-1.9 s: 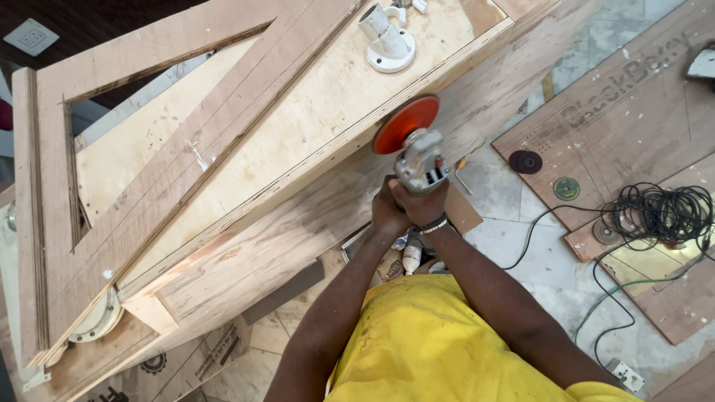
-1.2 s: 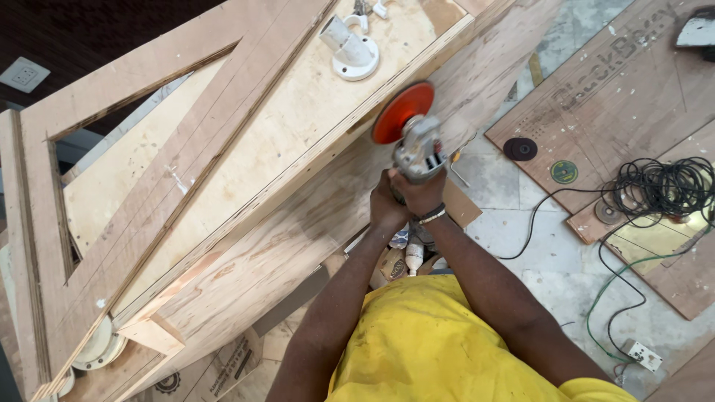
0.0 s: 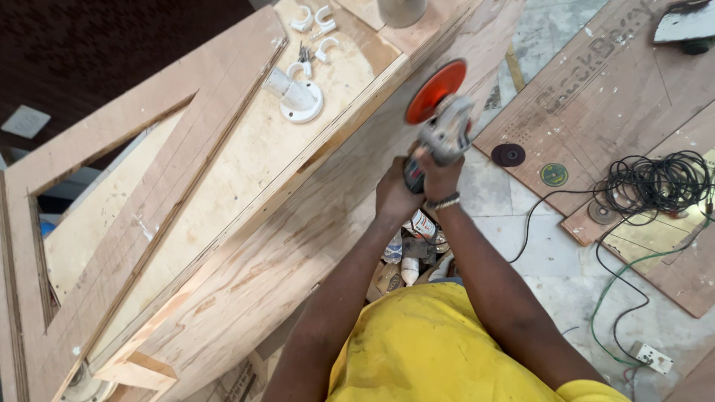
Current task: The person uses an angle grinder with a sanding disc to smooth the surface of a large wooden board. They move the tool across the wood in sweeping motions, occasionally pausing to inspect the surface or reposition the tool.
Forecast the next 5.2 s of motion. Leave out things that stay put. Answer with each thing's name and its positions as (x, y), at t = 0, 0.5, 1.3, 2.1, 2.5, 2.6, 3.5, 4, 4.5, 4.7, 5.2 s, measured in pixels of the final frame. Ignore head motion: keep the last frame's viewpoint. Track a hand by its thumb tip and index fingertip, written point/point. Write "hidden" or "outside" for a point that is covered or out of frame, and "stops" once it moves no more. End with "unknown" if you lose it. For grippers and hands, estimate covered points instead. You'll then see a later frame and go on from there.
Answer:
angle grinder with orange sanding disc: (444, 132) (360, 209) (376, 180) (488, 78) (494, 73) (505, 64) (537, 23) (512, 46) (580, 129) (605, 201) (572, 259)
left hand: (430, 188)/(407, 163) (389, 234)/(374, 211) (399, 206)/(388, 189) (494, 106)/(467, 91) (500, 113)/(474, 97) (506, 109)/(479, 92) (525, 82)/(497, 62) (517, 94)/(486, 77) (557, 188)/(536, 175) (531, 206)/(520, 206) (349, 200)/(350, 174)
right hand: (417, 153)/(428, 136) (340, 233)/(358, 201) (353, 204)/(368, 177) (467, 96)/(479, 75) (473, 91)/(486, 74) (481, 82)/(492, 69) (508, 39)/(514, 33) (493, 60)/(499, 50) (571, 135)/(567, 127) (603, 200)/(592, 196) (576, 257)/(563, 247)

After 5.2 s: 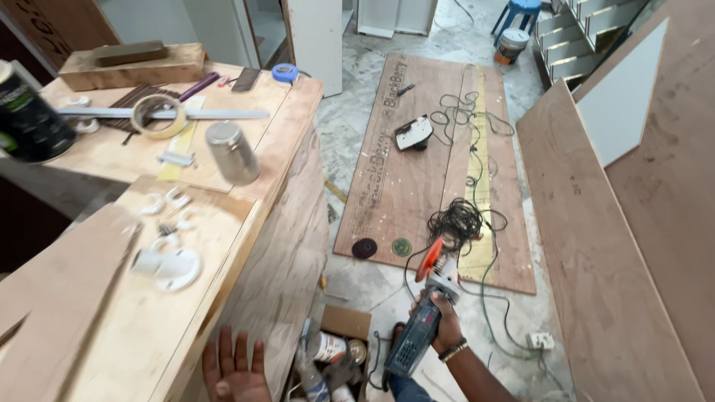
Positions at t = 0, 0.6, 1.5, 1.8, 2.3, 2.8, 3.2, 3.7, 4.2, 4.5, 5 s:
angle grinder with orange sanding disc: (433, 299) (405, 360) (408, 376) (427, 375) outside outside outside outside outside (430, 359) outside
left hand: (221, 372)/(213, 343) outside outside outside outside outside outside outside outside outside outside
right hand: (434, 296)/(423, 294) (408, 358)/(395, 353) (410, 372)/(396, 373) (431, 366)/(417, 371) outside outside outside outside outside (443, 369)/(412, 349) outside/(387, 387)

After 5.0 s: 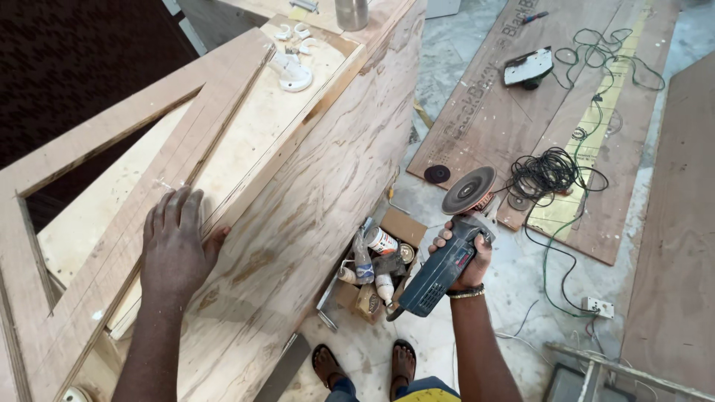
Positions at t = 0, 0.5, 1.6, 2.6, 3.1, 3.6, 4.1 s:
angle grinder with orange sanding disc: (459, 236) (456, 237) (458, 243) (416, 242) (445, 247) stops
left hand: (230, 229)/(196, 190) (222, 246)/(208, 189) (231, 215)/(194, 180) (238, 226)/(191, 190) stops
right hand: (481, 240)/(451, 225) (474, 240)/(443, 227) (480, 243)/(449, 232) (431, 240)/(404, 232) (461, 243)/(433, 232) stops

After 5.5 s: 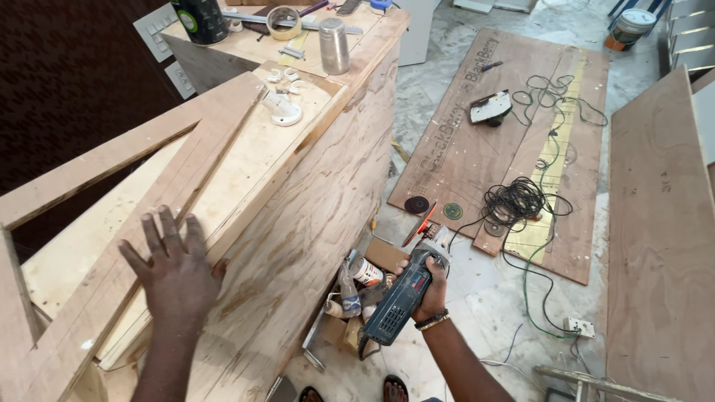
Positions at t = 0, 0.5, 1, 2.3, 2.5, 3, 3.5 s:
angle grinder with orange sanding disc: (421, 266) (402, 256) (382, 248) (406, 196) (407, 201) (435, 192) (456, 190)
left hand: (223, 260)/(186, 216) (338, 291)/(303, 254) (372, 304)/(359, 279) (401, 236)/(384, 224) (399, 244)/(386, 226) (427, 234)/(412, 218) (457, 223)/(439, 212)
right hand: (431, 259)/(408, 257) (410, 252)/(393, 248) (376, 253)/(374, 243) (409, 199)/(396, 198) (411, 205)/(396, 202) (436, 195)/(422, 191) (455, 191)/(441, 190)

